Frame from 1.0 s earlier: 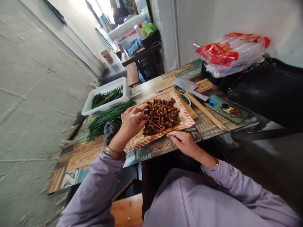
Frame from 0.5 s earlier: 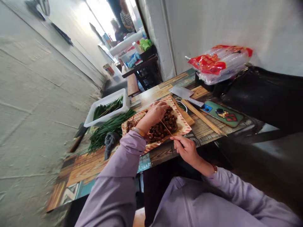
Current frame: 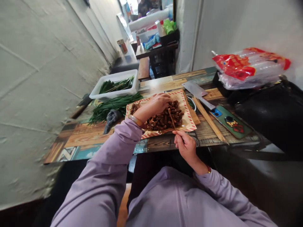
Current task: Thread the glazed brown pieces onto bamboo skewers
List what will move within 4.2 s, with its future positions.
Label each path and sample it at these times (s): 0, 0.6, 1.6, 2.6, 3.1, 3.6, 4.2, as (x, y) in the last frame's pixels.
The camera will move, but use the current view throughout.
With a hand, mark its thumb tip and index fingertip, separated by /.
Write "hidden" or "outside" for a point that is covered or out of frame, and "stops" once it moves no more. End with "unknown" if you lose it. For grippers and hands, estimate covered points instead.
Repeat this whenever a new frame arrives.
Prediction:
thin bamboo skewer: (174, 124) (169, 136) (168, 133) (159, 131) (157, 133) (157, 129) (163, 164)
glazed brown piece: (169, 103) (142, 125) (140, 125) (142, 122) (142, 122) (140, 116) hidden
left hand: (168, 103)/(173, 104) (142, 127)/(143, 125) (140, 128)/(143, 122) (142, 127)/(143, 120) (140, 123)/(142, 120) (139, 116)/(139, 115) (134, 155)/(135, 153)
right hand: (177, 136)/(173, 133) (172, 139)/(168, 139) (170, 135)/(168, 136) (164, 141)/(159, 136) (161, 140)/(157, 136) (160, 137)/(157, 132) (165, 160)/(163, 159)

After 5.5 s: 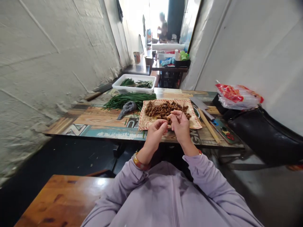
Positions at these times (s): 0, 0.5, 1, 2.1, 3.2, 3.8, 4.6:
thin bamboo skewer: (180, 120) (176, 117) (176, 119) (176, 123) (172, 118) stops
glazed brown piece: (169, 122) (165, 111) (165, 114) (166, 122) (162, 108) stops
left hand: (168, 123)/(168, 123) (164, 114)/(163, 112) (167, 116)/(165, 112) (168, 124)/(168, 123) (161, 108)/(162, 107) (162, 109)/(163, 107) (164, 109)/(163, 108)
right hand: (172, 115)/(171, 114) (168, 114)/(167, 109) (168, 117)/(168, 114) (168, 123)/(166, 121) (176, 123)/(173, 122) (175, 124)/(171, 123) (172, 123)/(168, 116)

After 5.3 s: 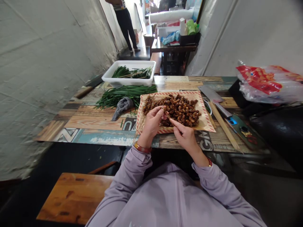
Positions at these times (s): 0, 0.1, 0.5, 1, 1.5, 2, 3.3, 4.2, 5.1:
right hand: (175, 128)/(169, 119) (175, 128)/(169, 120) (179, 132)/(173, 124) (179, 133)/(173, 124) (178, 132)/(171, 124) stops

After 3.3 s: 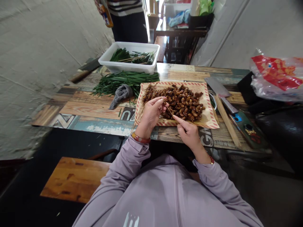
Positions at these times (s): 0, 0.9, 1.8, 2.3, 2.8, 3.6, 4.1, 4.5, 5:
left hand: (165, 100)/(167, 98) (166, 101)/(167, 98) (164, 102)/(166, 99) (164, 102)/(166, 99) (158, 99)/(166, 99) (163, 101)/(164, 100) stops
right hand: (179, 125)/(172, 116) (179, 124)/(172, 116) (177, 125)/(171, 115) (175, 123)/(169, 113) (174, 124)/(170, 114) (174, 123)/(168, 114) (173, 122)/(167, 112) (173, 122)/(167, 113) (175, 123)/(169, 115)

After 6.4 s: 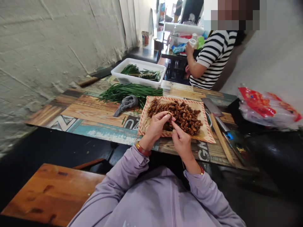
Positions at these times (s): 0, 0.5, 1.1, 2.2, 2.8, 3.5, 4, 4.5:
thin bamboo skewer: (173, 124) (177, 127) (174, 133) (184, 140) (185, 140) (185, 138) (185, 137) (184, 136)
glazed brown piece: (170, 118) (175, 122) (174, 127) (182, 131) stops
left hand: (171, 116)/(172, 115) (171, 114)/(175, 112) (175, 117)/(174, 116) (162, 111)/(164, 110) (158, 116)/(158, 117) (165, 109)/(164, 110) (164, 110)/(165, 110) (169, 108)/(169, 107)
right hand: (174, 131)/(170, 121) (177, 131)/(174, 127) (176, 137)/(171, 133) (184, 138)/(180, 134) stops

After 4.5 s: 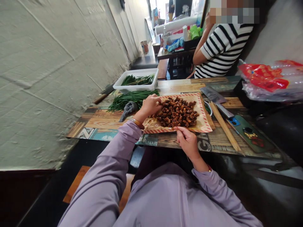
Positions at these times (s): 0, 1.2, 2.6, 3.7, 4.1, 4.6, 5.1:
thin bamboo skewer: (177, 129) (172, 128) (172, 128) (170, 128) (170, 130) stops
glazed brown piece: (175, 124) (171, 125) (171, 125) (168, 126) (168, 127) stops
glazed brown piece: (159, 103) (162, 113) (160, 112) (157, 113) stops
left hand: (161, 107)/(161, 105) (161, 114)/(165, 110) (159, 113)/(160, 109) (156, 111)/(158, 110) (152, 110)/(154, 111) stops
right hand: (178, 131)/(174, 129) (174, 133)/(170, 130) (174, 132)/(171, 129) (172, 133)/(168, 130) stops

